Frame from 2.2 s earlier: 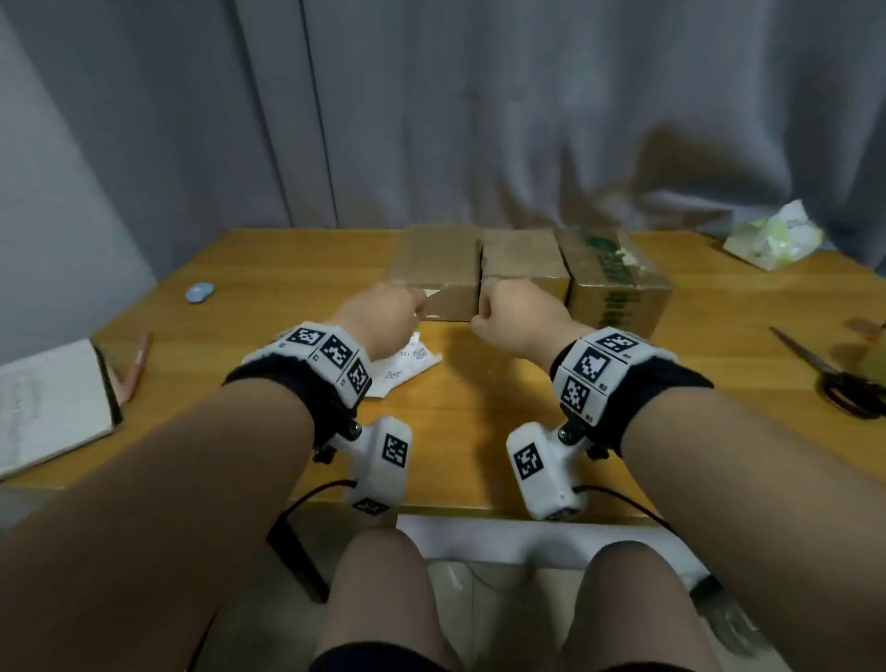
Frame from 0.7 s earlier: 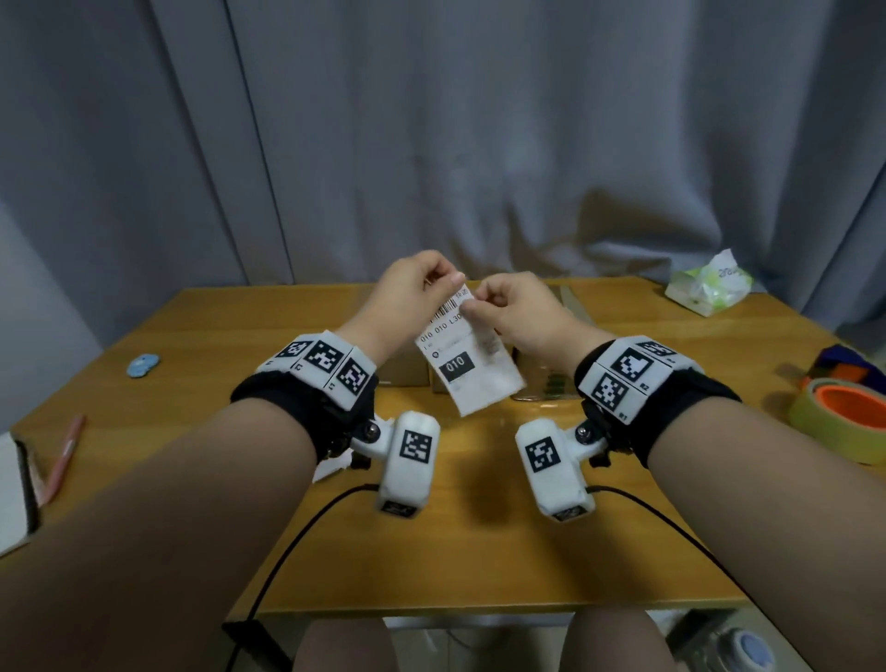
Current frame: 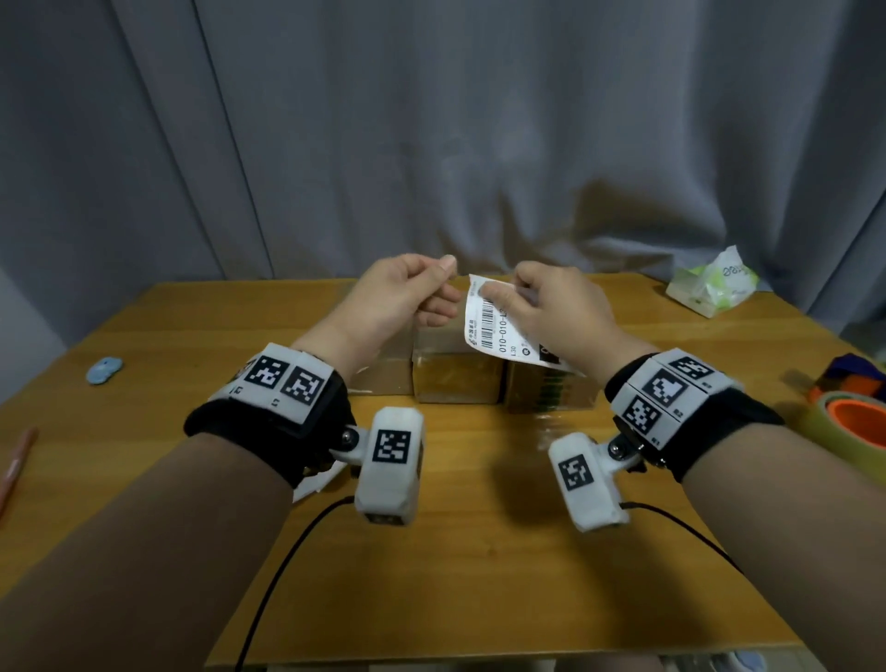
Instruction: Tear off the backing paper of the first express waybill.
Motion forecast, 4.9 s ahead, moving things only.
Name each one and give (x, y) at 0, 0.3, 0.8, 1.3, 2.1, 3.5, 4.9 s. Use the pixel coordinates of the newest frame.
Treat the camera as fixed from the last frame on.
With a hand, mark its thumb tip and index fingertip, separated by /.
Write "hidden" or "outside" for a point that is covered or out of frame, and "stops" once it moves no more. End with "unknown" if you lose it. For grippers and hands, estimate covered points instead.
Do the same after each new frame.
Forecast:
white printed express waybill: (504, 328) (498, 342) (495, 333) (488, 326) (468, 289) (473, 288) (467, 258)
left hand: (452, 259)/(459, 275) (465, 292)/(467, 296) (459, 289)/(461, 292) (462, 279)/(468, 287) (465, 254)/(472, 260) (452, 241)/(465, 259) (456, 252)/(468, 269)
right hand: (484, 284)/(527, 304) (477, 286)/(516, 316) (470, 286)/(465, 291) (470, 277)/(469, 290) (473, 252)/(468, 259) (475, 258)/(470, 266) (465, 264)/(467, 269)

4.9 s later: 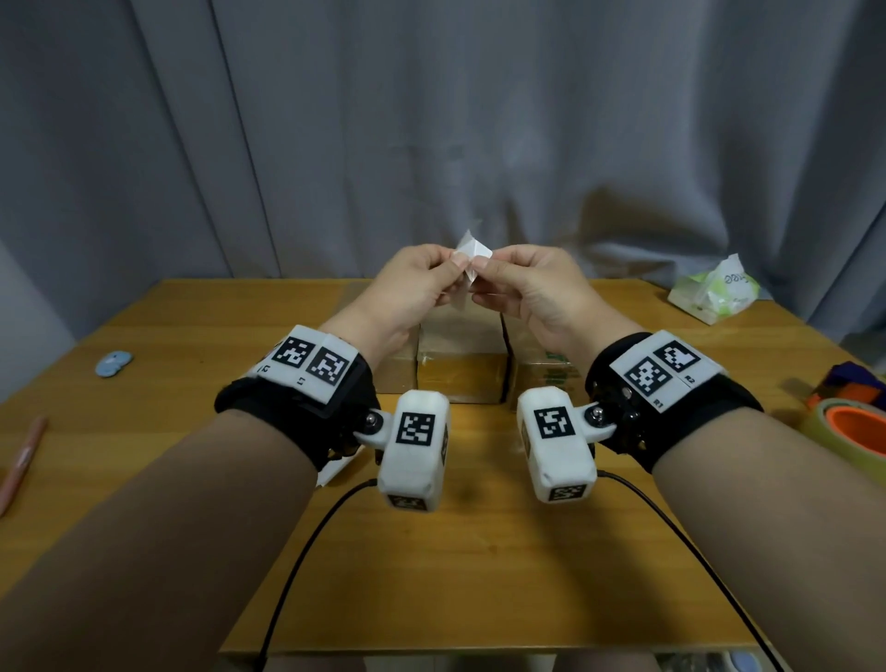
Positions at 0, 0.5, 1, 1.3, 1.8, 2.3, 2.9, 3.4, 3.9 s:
white printed express waybill: (475, 259) (477, 260) (482, 261) (487, 247) (474, 259) (474, 254) (472, 230) (471, 230) (473, 247)
left hand: (463, 254)/(475, 271) (445, 263)/(454, 275) (464, 273)/(459, 278) (463, 264)/(462, 268) (455, 269)/(461, 278) (456, 264)/(458, 271) (467, 250)/(474, 266) (470, 236)/(471, 258) (458, 252)/(456, 261)

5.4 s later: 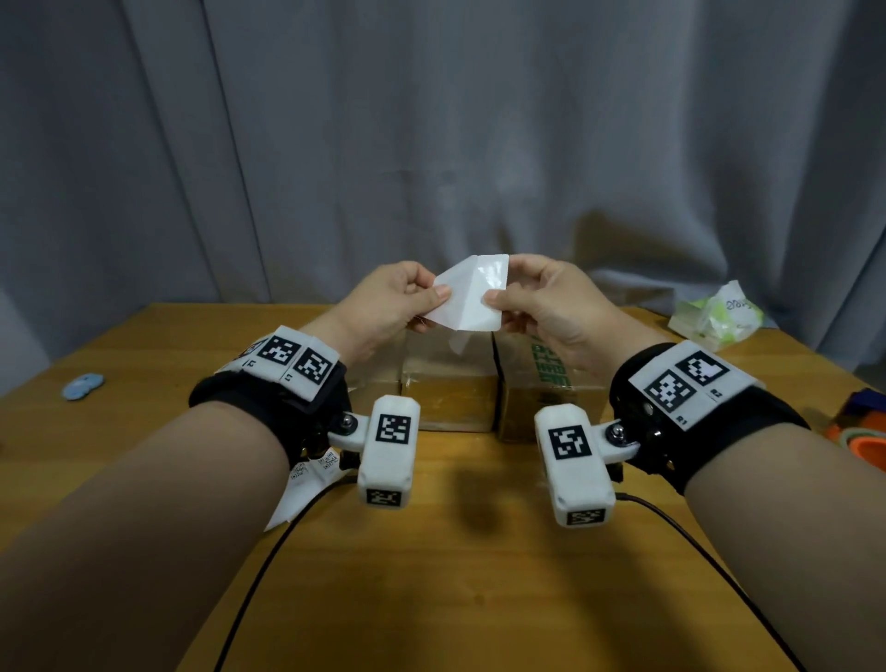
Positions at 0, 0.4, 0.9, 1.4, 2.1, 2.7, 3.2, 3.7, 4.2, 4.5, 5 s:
white printed express waybill: (478, 291) (469, 304) (469, 293) (477, 278) (475, 291) (472, 296) (485, 285) (487, 275) (480, 288) (494, 290) (504, 286)
white backing paper: (446, 296) (446, 292) (446, 287) (445, 281) (440, 296) (429, 301) (439, 285) (429, 274) (422, 289) (444, 298) (462, 292)
left hand: (452, 288)/(446, 296) (467, 278)/(462, 286) (465, 266)/(461, 261) (439, 264)/(437, 265) (449, 278)/(445, 283) (426, 283)/(420, 291) (431, 271)/(424, 277) (443, 283)/(438, 295) (417, 292)/(395, 283) (424, 294)/(429, 294) (450, 293)/(442, 284)
right hand: (485, 297)/(483, 269) (486, 311)/(465, 267) (482, 265)/(490, 272) (496, 247)/(493, 256) (495, 265)/(499, 275) (498, 275)/(498, 288) (507, 254)/(474, 280) (493, 283)/(491, 292) (486, 284)/(487, 302) (507, 286)/(508, 291) (524, 276)/(518, 278)

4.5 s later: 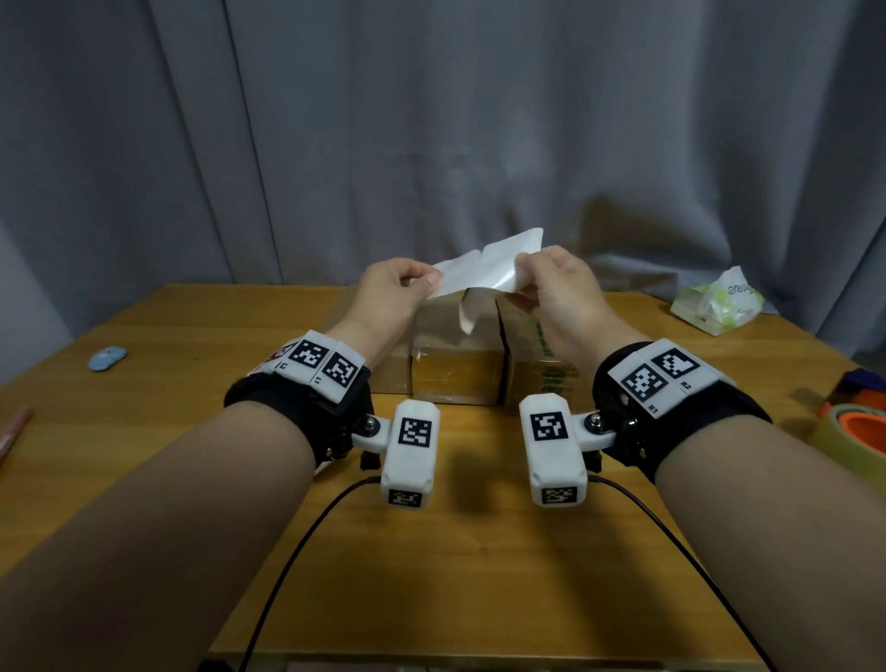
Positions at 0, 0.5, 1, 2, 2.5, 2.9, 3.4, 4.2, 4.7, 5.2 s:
white printed express waybill: (503, 266) (512, 262) (497, 269) (498, 260) (506, 248) (490, 262) (482, 268) (478, 267) (493, 255) (502, 249)
white backing paper: (454, 274) (471, 268) (458, 270) (452, 267) (448, 265) (422, 266) (413, 274) (399, 275) (403, 261) (420, 249)
left hand: (436, 269)/(440, 270) (460, 269)/(452, 261) (433, 267)/(439, 273) (447, 231)/(444, 257) (461, 255)/(463, 267) (433, 257)/(433, 264) (415, 262)/(415, 266) (393, 268)/(390, 274) (388, 255)/(382, 254) (434, 236)/(434, 242)
right hand: (515, 262)/(516, 267) (531, 253)/(525, 255) (522, 251)/(526, 263) (512, 249)/(523, 251) (520, 244)/(531, 249) (509, 263)/(513, 266) (507, 260)/(511, 267) (509, 258)/(512, 264) (532, 247)/(531, 256) (547, 241)/(540, 248)

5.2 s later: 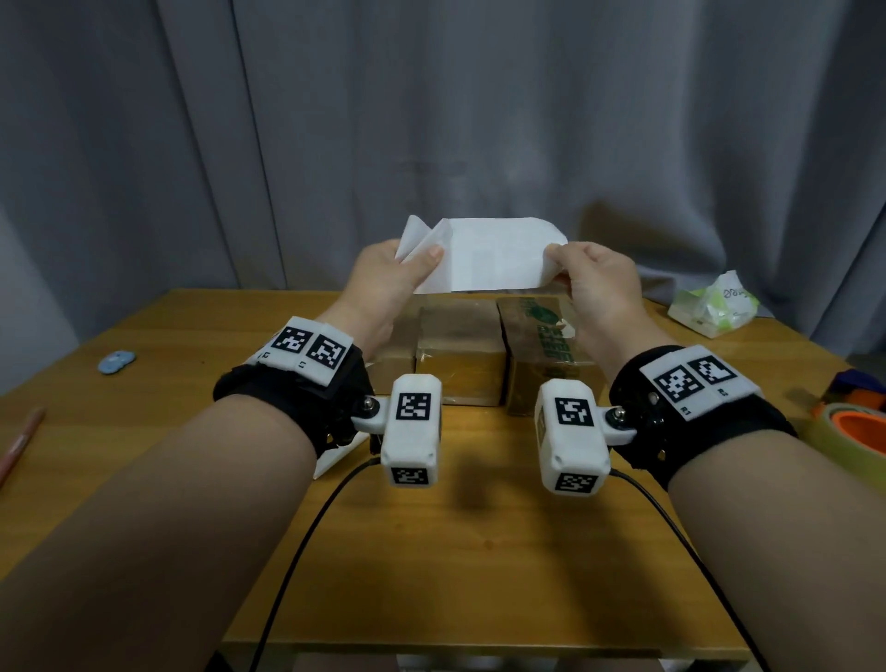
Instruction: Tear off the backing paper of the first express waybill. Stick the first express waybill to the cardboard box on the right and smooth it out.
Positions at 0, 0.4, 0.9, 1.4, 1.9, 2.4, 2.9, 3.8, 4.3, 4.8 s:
white printed express waybill: (504, 254) (506, 252) (529, 259) (465, 291) (437, 289) (498, 244) (519, 252) (577, 293) (567, 326) (575, 345)
white backing paper: (425, 254) (416, 260) (365, 277) (275, 347) (265, 361) (256, 375) stops
cardboard box with green print: (547, 349) (547, 349) (547, 349) (547, 349) (547, 349) (547, 349) (547, 349) (559, 337) (559, 371) (568, 401)
small plain taped cardboard box: (460, 351) (460, 351) (460, 351) (460, 351) (460, 351) (460, 351) (460, 351) (474, 364) (468, 320) (437, 330)
wide plain cardboard box with label remnant: (395, 349) (395, 349) (395, 349) (395, 349) (395, 349) (395, 349) (395, 349) (395, 349) (431, 266) (384, 298)
left hand: (438, 241)/(438, 246) (424, 248)/(421, 256) (373, 274)/(366, 270) (273, 350)/(237, 341) (347, 288)/(310, 256) (491, 277)/(483, 250) (498, 236)/(494, 225) (544, 325)/(526, 299) (549, 358)/(528, 323) (547, 351)/(538, 340)
right hand: (547, 245)/(541, 252) (555, 238)/(552, 246) (545, 261)/(546, 266) (476, 276)/(473, 284) (447, 278)/(443, 281) (503, 243)/(500, 246) (539, 227)/(520, 252) (594, 311)/(569, 285) (593, 336)/(560, 316) (607, 356)/(568, 337)

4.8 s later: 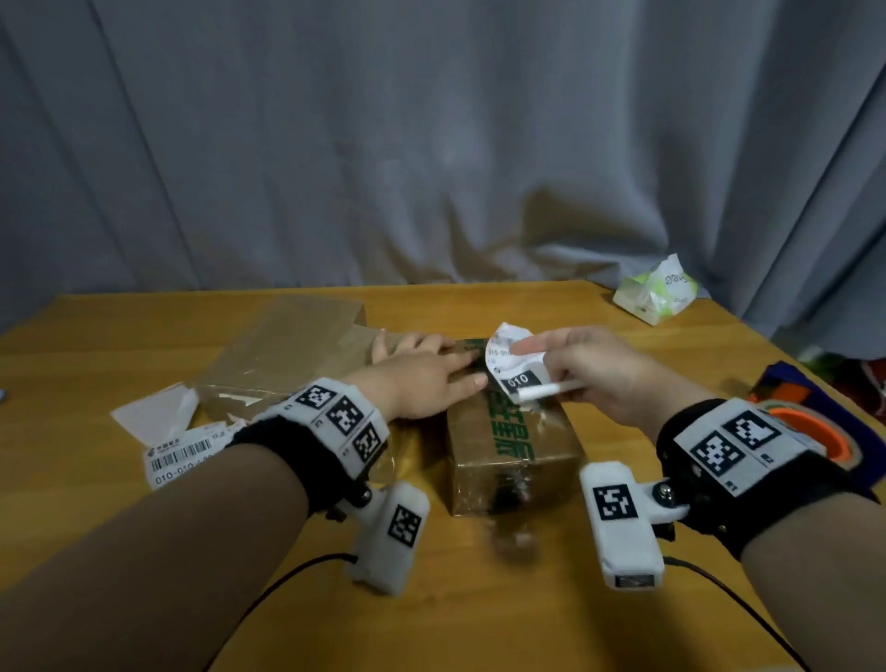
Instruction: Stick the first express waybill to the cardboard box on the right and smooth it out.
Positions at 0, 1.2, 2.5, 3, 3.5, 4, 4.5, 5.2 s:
white printed express waybill: (518, 364) (486, 376) (500, 380) stops
left hand: (489, 374)/(480, 353) (456, 357)/(463, 346) (487, 382)/(484, 337) (489, 380)/(482, 338) (493, 379)/(485, 335) (494, 380)/(484, 335) (493, 379)/(481, 336) (502, 386)/(460, 318)
right hand: (550, 376)/(510, 356) (494, 378)/(492, 358) (512, 389)/(506, 351) (504, 374)/(509, 352) (503, 374)/(525, 356) (502, 375)/(522, 356) (500, 377)/(517, 359) (505, 385)/(528, 363)

